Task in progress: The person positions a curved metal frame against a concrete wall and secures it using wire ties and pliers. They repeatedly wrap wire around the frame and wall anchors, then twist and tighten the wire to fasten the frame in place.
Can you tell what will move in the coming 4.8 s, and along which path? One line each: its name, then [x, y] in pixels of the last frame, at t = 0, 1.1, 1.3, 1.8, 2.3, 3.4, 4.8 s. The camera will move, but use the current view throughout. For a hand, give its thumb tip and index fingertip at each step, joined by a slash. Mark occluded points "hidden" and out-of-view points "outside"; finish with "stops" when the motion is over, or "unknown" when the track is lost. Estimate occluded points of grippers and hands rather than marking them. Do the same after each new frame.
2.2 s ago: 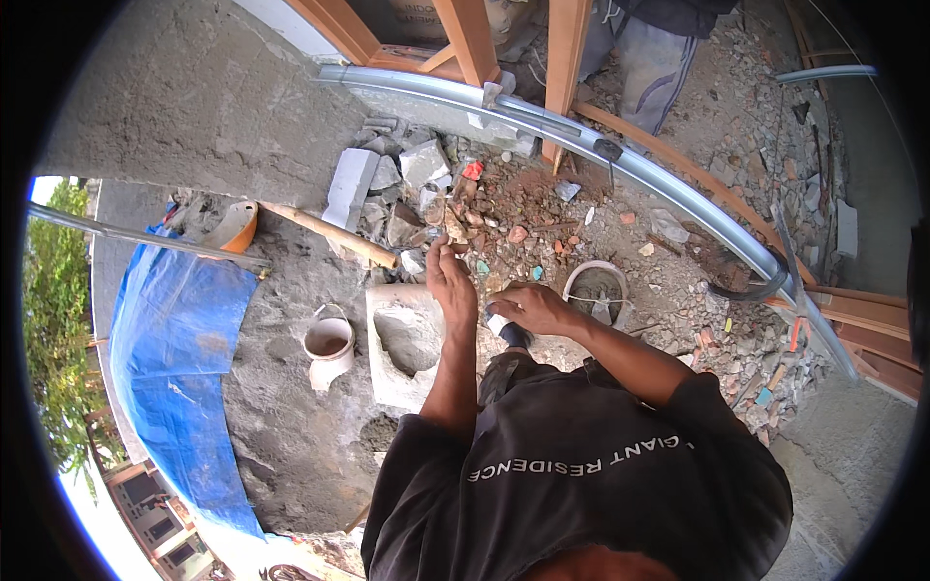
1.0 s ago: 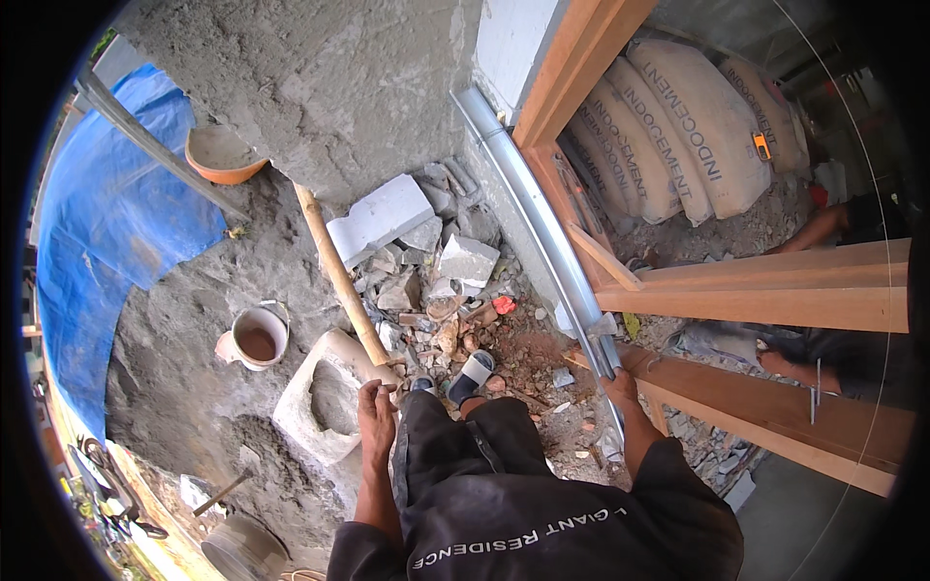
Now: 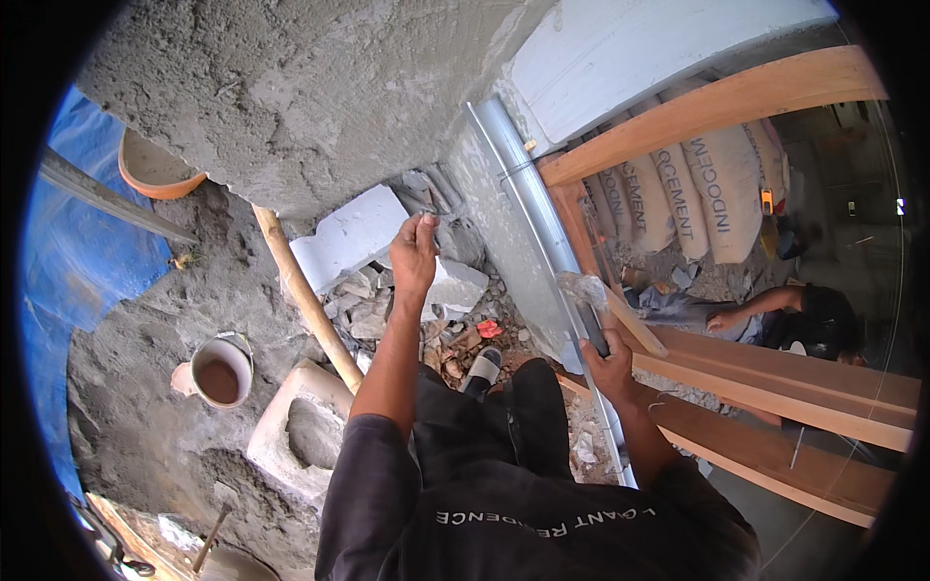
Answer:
metal-handled hatchet: [590, 317] [602, 168] [599, 162] [589, 141] [567, 123] [555, 108] [567, 102]
nail with tie wire attached: [429, 215] [511, 110] [512, 110] [513, 108] [516, 110] [518, 112] [505, 127]
left hand: [430, 216]/[435, 222] [515, 115]/[512, 118] [516, 116]/[513, 119] [516, 114]/[513, 119] [519, 116]/[517, 117] [523, 118]/[514, 101] [490, 135]/[487, 128]
right hand: [584, 344]/[596, 343] [580, 217]/[588, 215] [578, 212]/[587, 207] [566, 197]/[578, 188] [550, 182]/[566, 162] [543, 170]/[551, 145] [538, 170]/[549, 146]

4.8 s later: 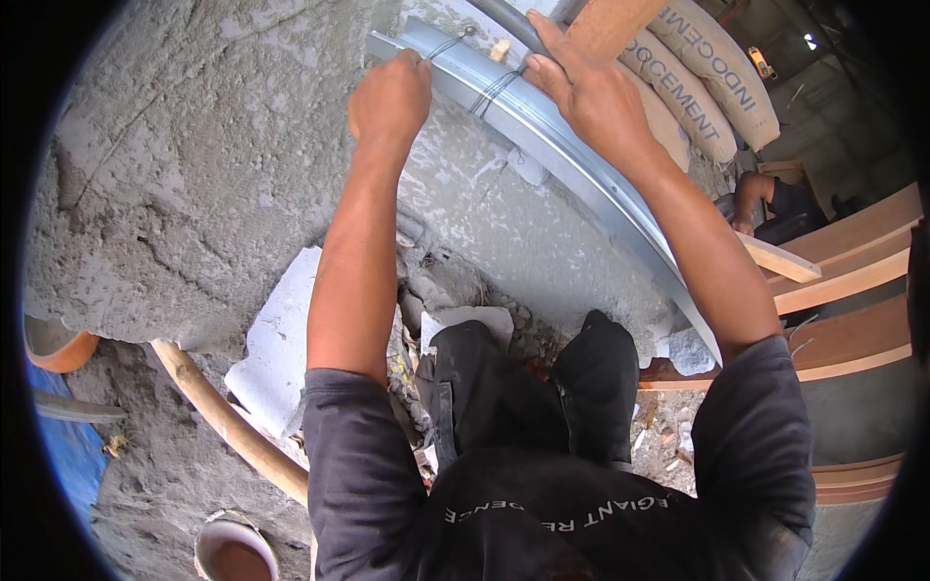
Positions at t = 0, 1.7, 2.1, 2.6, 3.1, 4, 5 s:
metal-handled hatchet: [509, 19] [608, 188] [629, 209] [637, 249] stops
left hand: [428, 65]/[417, 67] [506, 145]/[476, 136] [522, 134]/[451, 120] [521, 164]/[452, 151] [854, 182]/[820, 144] [838, 368]/[836, 310] outside
right hand: [541, 68]/[538, 28] [657, 244]/[663, 231] [690, 285]/[695, 271] [732, 386]/[721, 359] [794, 502]/[772, 492] outside [782, 503]/[778, 501]

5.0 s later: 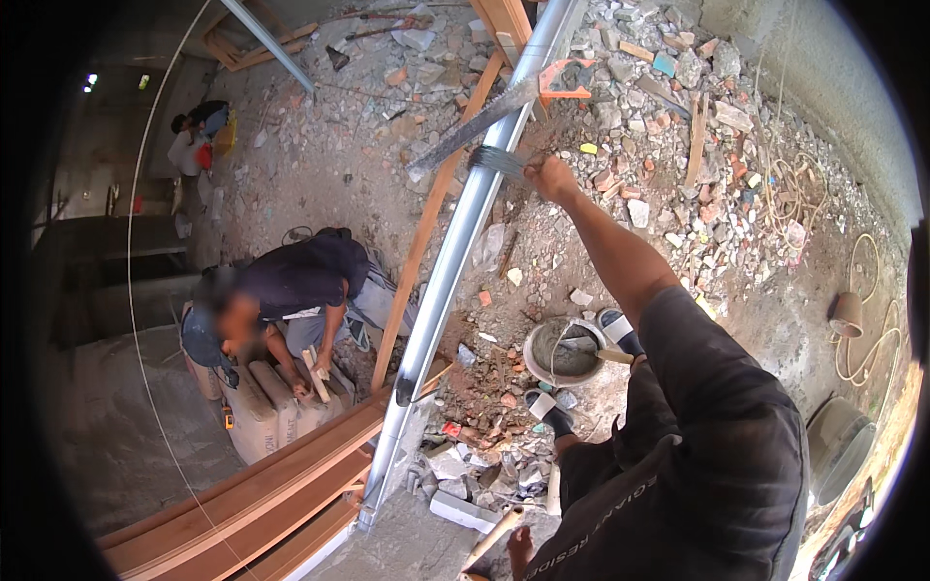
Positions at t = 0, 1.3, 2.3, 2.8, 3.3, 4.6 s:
length of thin tie wire: [526, 164] [506, 142] [540, 469] [451, 556] [433, 568] [405, 579]
left hand: [519, 526]/[520, 527] [586, 543]/[588, 543] [506, 479]/[498, 430] [426, 580]/[427, 568] [449, 546]/[452, 541] outside/[403, 574]
right hand: [530, 167]/[531, 168] [503, 138]/[503, 142] [566, 481]/[563, 474] [487, 529]/[476, 521] outside/[411, 576] [406, 580]/[405, 577]

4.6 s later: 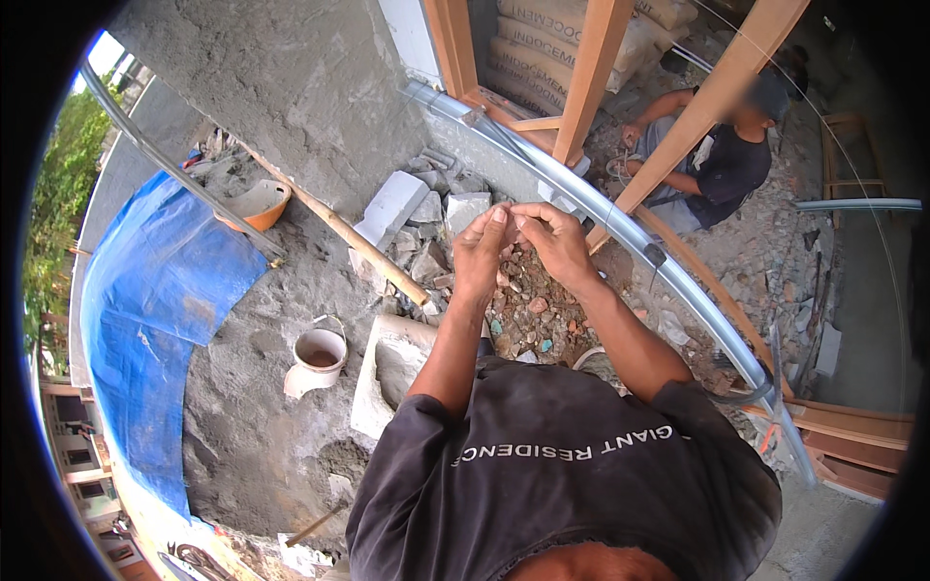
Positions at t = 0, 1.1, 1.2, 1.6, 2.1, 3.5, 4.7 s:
length of thin tie wire: [509, 212] [390, 137] [406, 146] [442, 169] [456, 163] [499, 185] [478, 127]
left hand: [499, 212]/[509, 206] [391, 153]/[403, 144] [416, 183]/[417, 174] [409, 254]/[423, 251] [390, 245]/[390, 230] [412, 276]/[404, 274] [452, 182]/[459, 186]
right hand: [520, 220]/[512, 213] [385, 132]/[387, 131] [386, 95]/[387, 96] [479, 25]/[479, 26] [541, 55]/[540, 56] [607, 82]/[602, 83] [517, 58]/[517, 60]

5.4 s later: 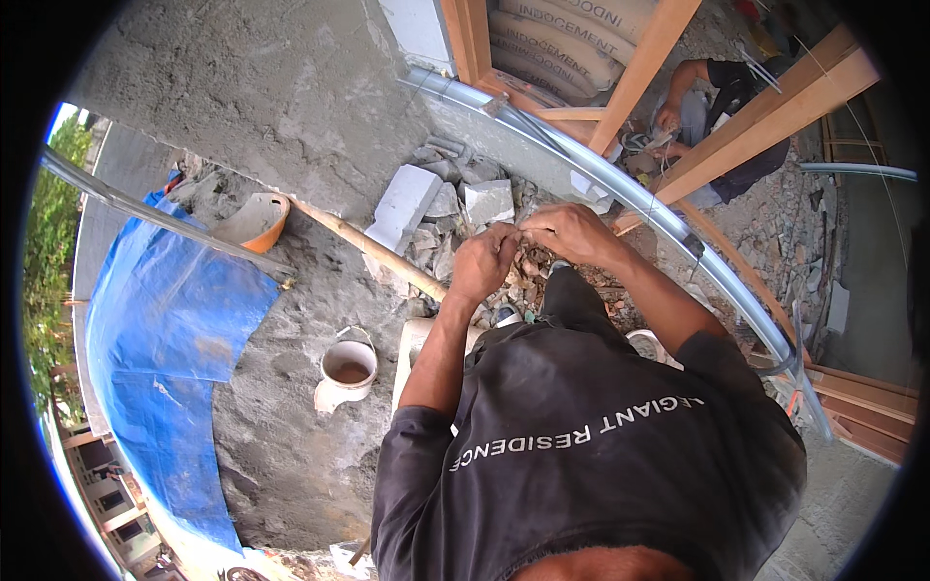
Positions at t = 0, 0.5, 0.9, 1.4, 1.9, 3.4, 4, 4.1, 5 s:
length of thin tie wire: [520, 231] [587, 180] [603, 164] [622, 167] [620, 166] [476, 127] [432, 109] [432, 101] [402, 84]
small steel nail: hidden hidden hidden hidden hidden [464, 166] [455, 118] [438, 111] [396, 89]
left hand: [515, 237]/[513, 233] [472, 324]/[472, 325] [498, 297]/[497, 303] [496, 297]/[495, 287] [492, 319]/[485, 313] [452, 170]/[452, 163] [459, 124]/[463, 112] [441, 116]/[449, 107] [388, 86]/[406, 100]
right hand: [533, 232]/[527, 228] [597, 179]/[591, 178] [614, 165]/[608, 165] [633, 172]/[630, 173] [630, 169]/[625, 170] [523, 128]/[516, 129] [471, 103]/[466, 103] [462, 95]/[457, 93] [418, 82]/[417, 79]

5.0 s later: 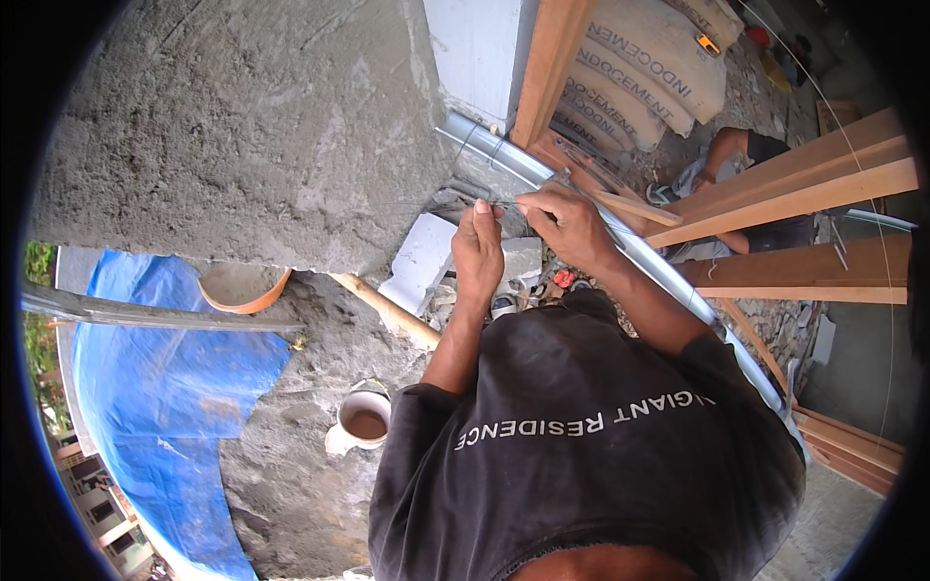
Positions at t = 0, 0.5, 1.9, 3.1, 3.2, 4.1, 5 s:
length of thin tie wire: [501, 202] [515, 200] [553, 219] [555, 216] [555, 216] [546, 193] [523, 219]
small steel nail: [490, 205] [504, 200] [546, 212] [550, 212] [549, 212] [543, 193] [520, 219]
left hand: [482, 203]/[500, 219] [497, 198]/[515, 219] [536, 207]/[547, 235] [548, 217]/[539, 221] [548, 217]/[540, 220] [542, 200]/[537, 202] [518, 219]/[506, 218]
right hand: [529, 210]/[524, 201] [540, 212]/[535, 200] [560, 240]/[561, 232] [573, 229]/[569, 221] [573, 228]/[569, 220] [556, 194]/[560, 209] [534, 230]/[529, 228]

